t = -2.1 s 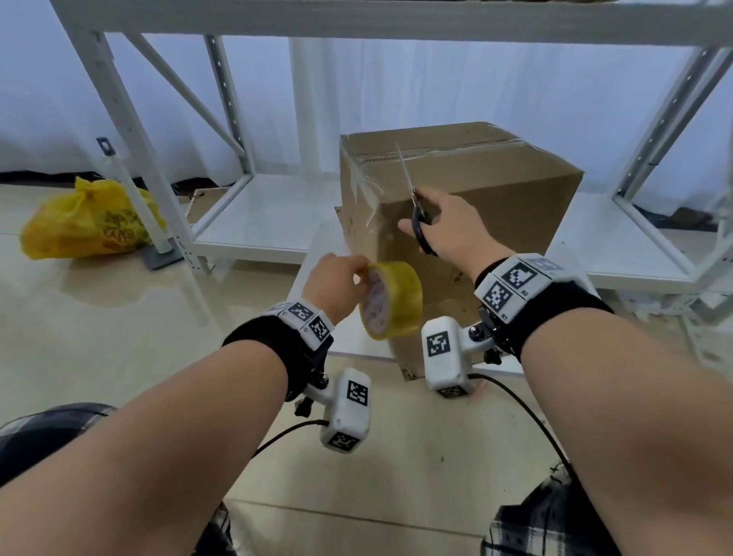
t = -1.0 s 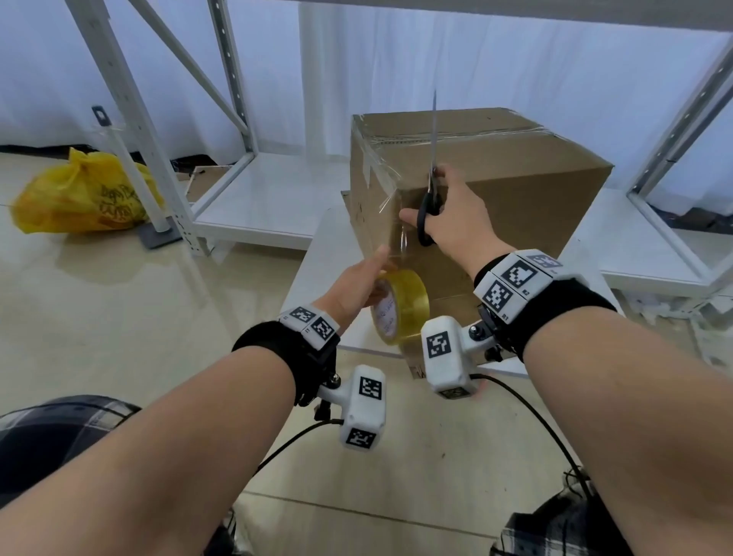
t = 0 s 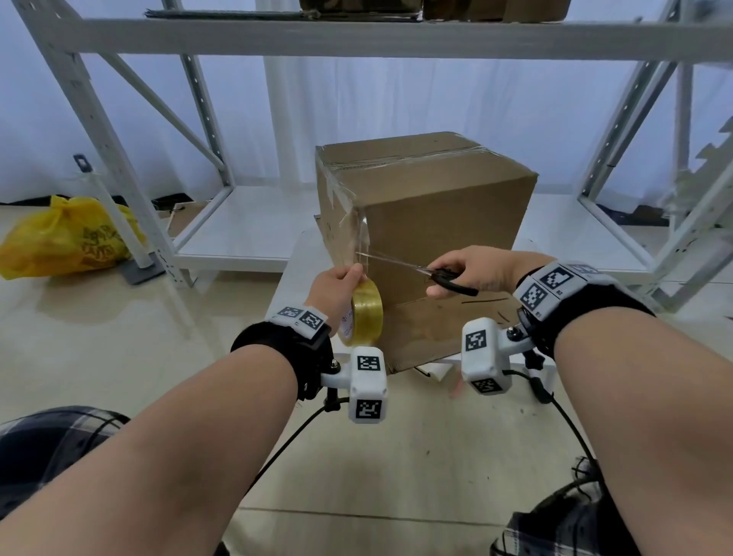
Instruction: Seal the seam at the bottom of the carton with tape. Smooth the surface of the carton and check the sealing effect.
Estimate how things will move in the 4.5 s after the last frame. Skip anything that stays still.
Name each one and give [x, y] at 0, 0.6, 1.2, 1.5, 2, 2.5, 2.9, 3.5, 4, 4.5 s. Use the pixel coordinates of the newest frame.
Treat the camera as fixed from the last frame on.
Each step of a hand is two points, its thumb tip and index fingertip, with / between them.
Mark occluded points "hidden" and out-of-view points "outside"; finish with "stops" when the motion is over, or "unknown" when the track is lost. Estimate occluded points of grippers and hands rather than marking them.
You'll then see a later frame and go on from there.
brown cardboard carton: [421, 233] [421, 233] [421, 233] [421, 233] [421, 233] [421, 233] [421, 233] [421, 233] [421, 233] [407, 216]
yellowish roll of packing tape: [362, 312] [352, 312] [351, 312] [349, 327] [429, 326] [517, 294] [544, 266] [530, 263] stops
black-handled scissors: [424, 272] [397, 266] [396, 260] [397, 271] [532, 298] [563, 339] [558, 324] stops
left hand: [360, 265]/[369, 283] [356, 264]/[361, 281] [358, 265]/[361, 284] [361, 285]/[361, 301] [447, 308]/[448, 303] [525, 295]/[538, 251] [529, 286]/[580, 262] [497, 273]/[516, 257] [346, 192]/[385, 165] [340, 203]/[355, 186]
right hand: [424, 293]/[420, 277] [396, 284]/[390, 271] [402, 281]/[396, 267] [399, 290]/[399, 276] [510, 308]/[535, 315] [552, 349]/[575, 349] [594, 324]/[592, 330] [571, 275]/[561, 263] [438, 218]/[429, 178] [416, 201]/[399, 191]

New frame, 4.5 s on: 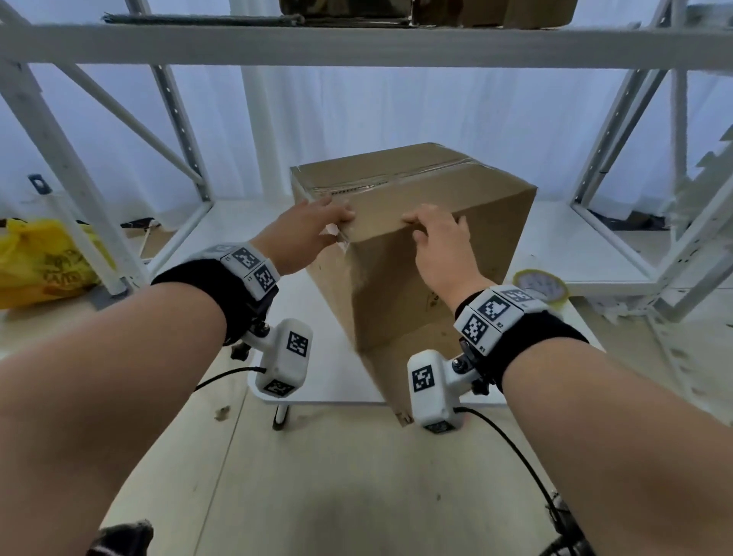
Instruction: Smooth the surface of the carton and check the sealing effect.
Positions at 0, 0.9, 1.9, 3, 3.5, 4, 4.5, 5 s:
brown cardboard carton: [410, 243] [319, 232] [304, 243] stops
left hand: [335, 234]/[351, 213] [326, 237]/[338, 221] [368, 235]/[378, 209] [375, 234]/[379, 207] [386, 233]/[380, 212] [351, 232]/[359, 207] stops
right hand: [423, 230]/[402, 218] [386, 230]/[391, 184] [394, 258]/[389, 259] [396, 280]/[385, 268] [396, 251]/[384, 238] [381, 246]/[381, 244] [364, 233]/[368, 215] [369, 230]/[372, 212]

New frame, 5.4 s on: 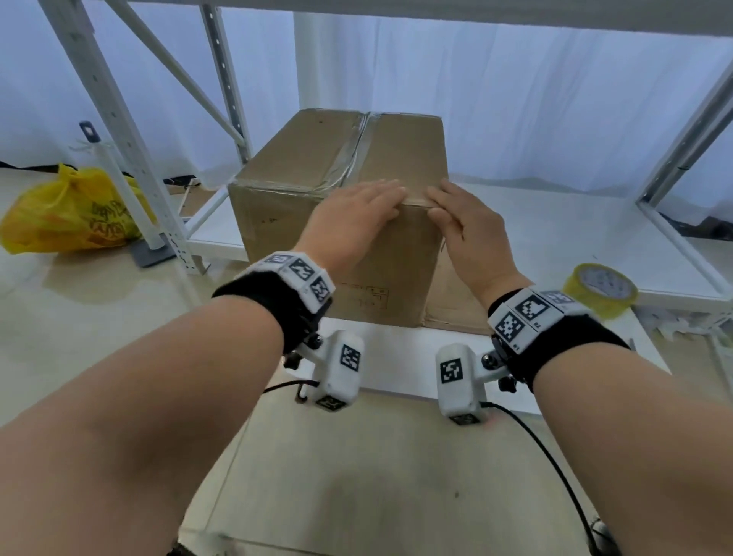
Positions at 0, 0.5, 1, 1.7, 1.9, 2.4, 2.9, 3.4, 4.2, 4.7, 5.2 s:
brown cardboard carton: [347, 213] [347, 215] [340, 214] [359, 106] [402, 104] [399, 230] [408, 128] [418, 219] [392, 230] [402, 213] [416, 211]
left hand: [389, 207]/[401, 181] [340, 202]/[351, 176] [254, 156]/[229, 156] [248, 130]/[224, 133] [296, 223]/[266, 162] [262, 71]/[273, 126] [273, 48]/[286, 66] [296, 94]/[261, 109] [324, 121]/[319, 45] [364, 127]/[344, 41] [367, 138]/[360, 52]
right hand: [431, 207]/[426, 190] [393, 201]/[388, 182] [418, 184]/[445, 166] [457, 187]/[453, 185] [470, 265]/[476, 240] [521, 121]/[519, 162] [546, 79]/[552, 113] [552, 120]/[585, 162] [377, 164]/[376, 151] [547, 130]/[561, 131] [565, 131]/[597, 120]

